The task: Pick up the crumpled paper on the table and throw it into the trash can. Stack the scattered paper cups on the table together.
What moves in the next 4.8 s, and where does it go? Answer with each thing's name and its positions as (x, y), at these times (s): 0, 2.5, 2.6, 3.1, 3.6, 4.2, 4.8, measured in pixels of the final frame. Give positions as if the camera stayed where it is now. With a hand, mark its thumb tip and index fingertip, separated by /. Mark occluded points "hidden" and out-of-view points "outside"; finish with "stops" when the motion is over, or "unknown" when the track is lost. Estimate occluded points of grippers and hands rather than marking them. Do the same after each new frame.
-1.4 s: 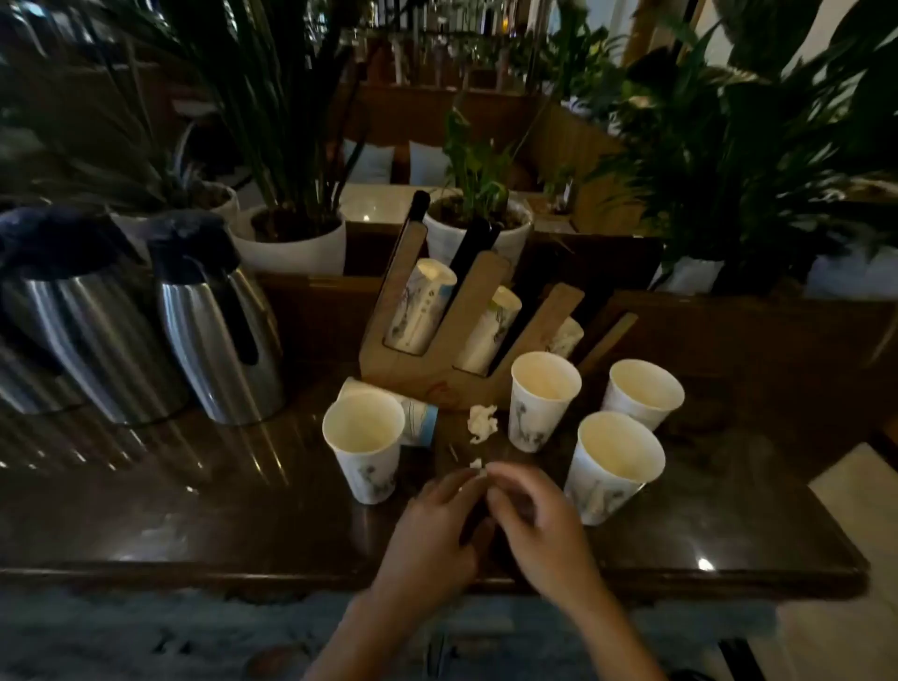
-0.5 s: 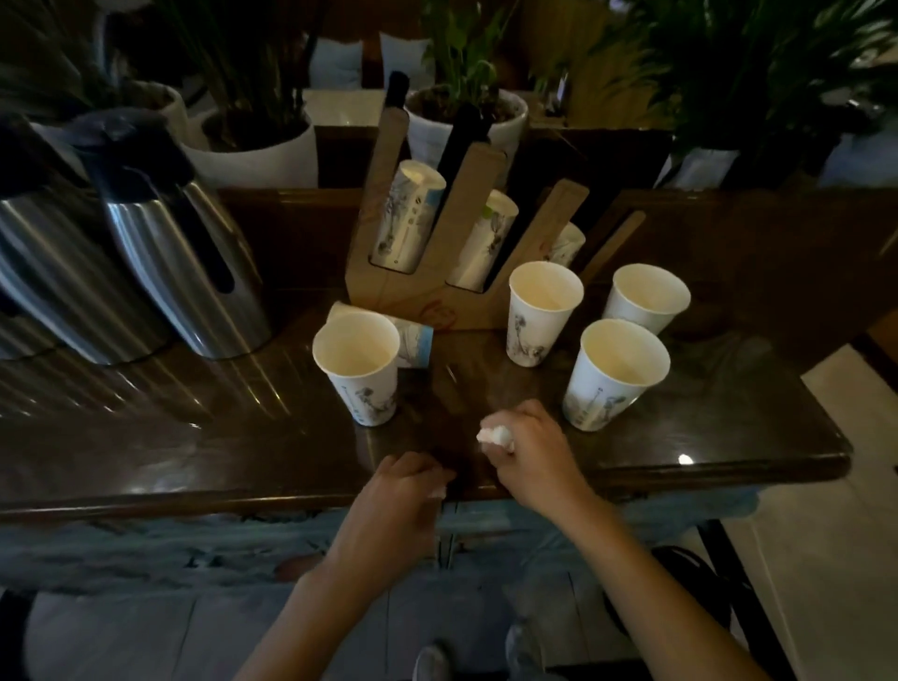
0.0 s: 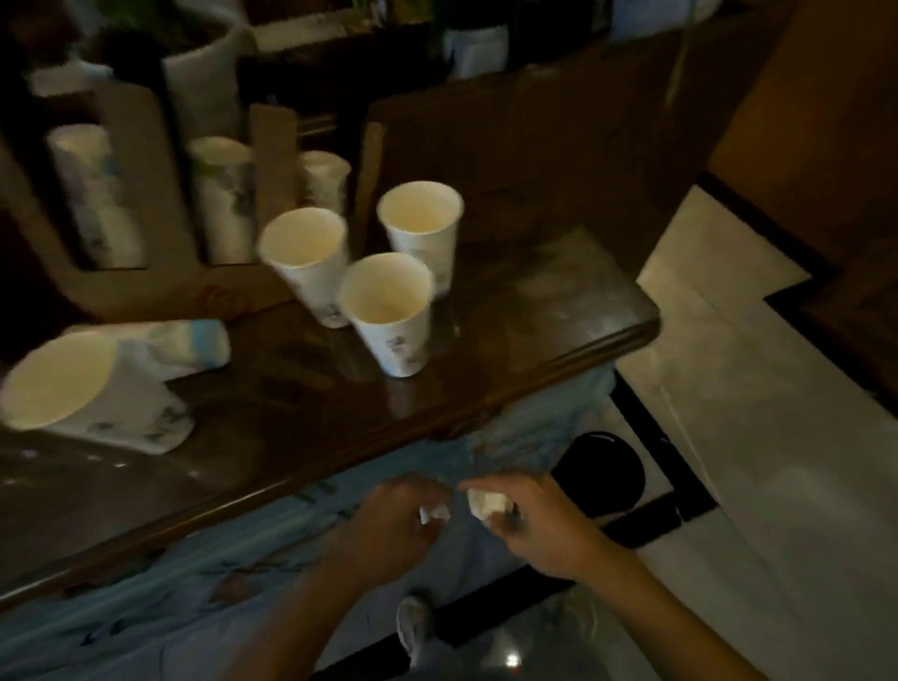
white printed paper cup: (95, 397) (95, 397) (95, 397) (95, 397) (35, 434) (120, 389) (151, 391)
white paper cup with blue-green base: (161, 348) (161, 348) (161, 348) (161, 348) (110, 352) outside (91, 336)
left hand: (437, 512)/(450, 505) (371, 601)/(371, 593) (317, 582)/(325, 576) (87, 466)/outside (87, 470)/(6, 426) (162, 421)/(93, 375) (190, 395)/(122, 352)
right hand: (485, 510)/(461, 482) (495, 592)/(494, 579) (452, 581)/(444, 565) (143, 409)/(126, 383) (127, 404)/(86, 323) outside (38, 387)/(81, 271)

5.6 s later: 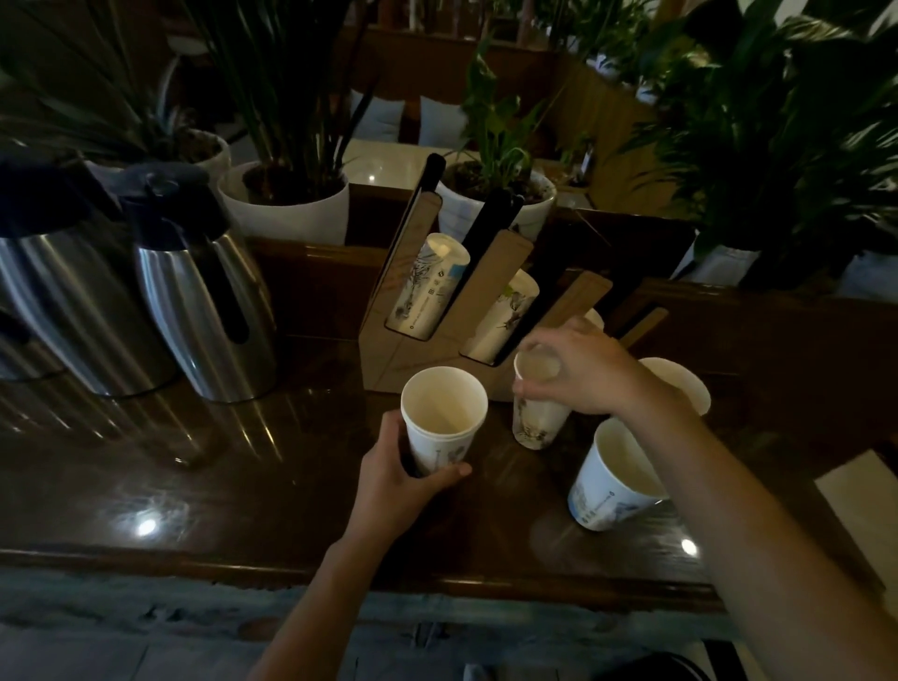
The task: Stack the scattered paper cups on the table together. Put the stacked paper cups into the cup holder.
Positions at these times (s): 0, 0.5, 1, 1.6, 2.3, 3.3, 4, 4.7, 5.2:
white printed paper cup: (441, 447) (442, 448) (450, 445) (487, 452) (501, 450) (509, 454) (502, 457) (437, 367) (608, 264)
white printed paper cup: (542, 397) (555, 337) (459, 390) (489, 403) hidden hidden hidden hidden hidden
white printed paper cup: (617, 475) (617, 475) (617, 475) (620, 476) (522, 385) (510, 400) hidden hidden hidden
white printed paper cup: (676, 389) (676, 389) (676, 389) (676, 389) (676, 389) (648, 377) (505, 399) hidden hidden
left hand: (467, 475)/(427, 406) (469, 471)/(427, 404) (477, 467)/(443, 405) (514, 476)/(478, 405) (526, 475)/(494, 407) (534, 478)/(496, 407) (531, 476)/(493, 404) (498, 460)/(458, 401) (518, 346)/(466, 250)
right hand: (510, 387)/(518, 344) (562, 365)/(540, 276) (470, 416)/(419, 343) (601, 460)/(604, 398) (511, 388)/(496, 320) (645, 370)/(638, 311) (450, 363)/(520, 373) (499, 446)/(506, 400) (603, 260)/(662, 240)

